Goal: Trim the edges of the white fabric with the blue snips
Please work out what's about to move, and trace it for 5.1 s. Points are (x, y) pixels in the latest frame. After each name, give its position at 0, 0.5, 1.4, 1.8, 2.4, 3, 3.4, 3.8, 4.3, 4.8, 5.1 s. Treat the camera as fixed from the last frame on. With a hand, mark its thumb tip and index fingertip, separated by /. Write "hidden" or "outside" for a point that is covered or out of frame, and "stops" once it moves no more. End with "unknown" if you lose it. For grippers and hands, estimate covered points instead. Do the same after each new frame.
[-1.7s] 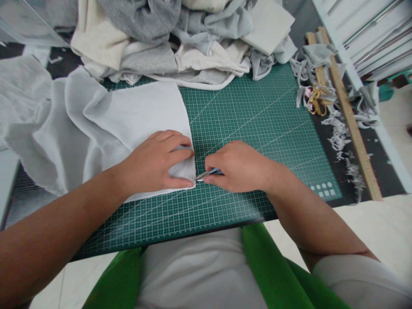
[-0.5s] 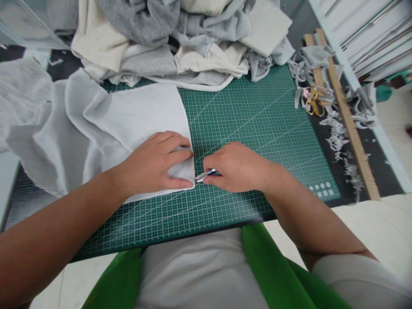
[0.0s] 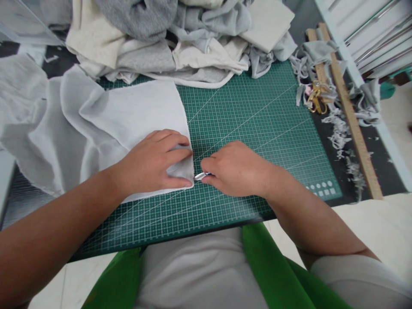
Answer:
blue thread snips: (203, 175) (203, 174) (207, 160) (206, 168) (204, 167) (202, 168) (201, 169) (200, 169) (201, 170) (205, 168) (205, 170)
left hand: (191, 182)/(190, 157) (191, 183)/(190, 157) (185, 165)/(185, 150) (188, 178)/(189, 164) (185, 170)/(187, 156) stops
right hand: (202, 176)/(208, 172) (201, 175)/(209, 172) (204, 165)/(209, 160) (204, 173)/(210, 169) (202, 172)/(206, 167) (201, 172)/(205, 166) (200, 171)/(206, 167) (199, 171)/(207, 169) (198, 172)/(207, 170) (202, 172)/(208, 170) (201, 175)/(207, 170)

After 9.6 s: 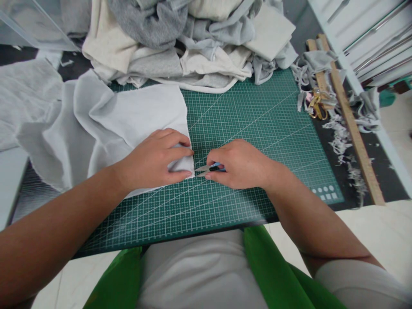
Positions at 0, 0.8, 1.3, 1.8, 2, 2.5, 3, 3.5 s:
left hand: (189, 171)/(191, 157) (191, 173)/(191, 157) (191, 173)/(191, 157) (191, 169)/(192, 153) (191, 167)/(192, 152) (191, 167)/(192, 152) (190, 167)/(191, 152) (189, 161)/(189, 147)

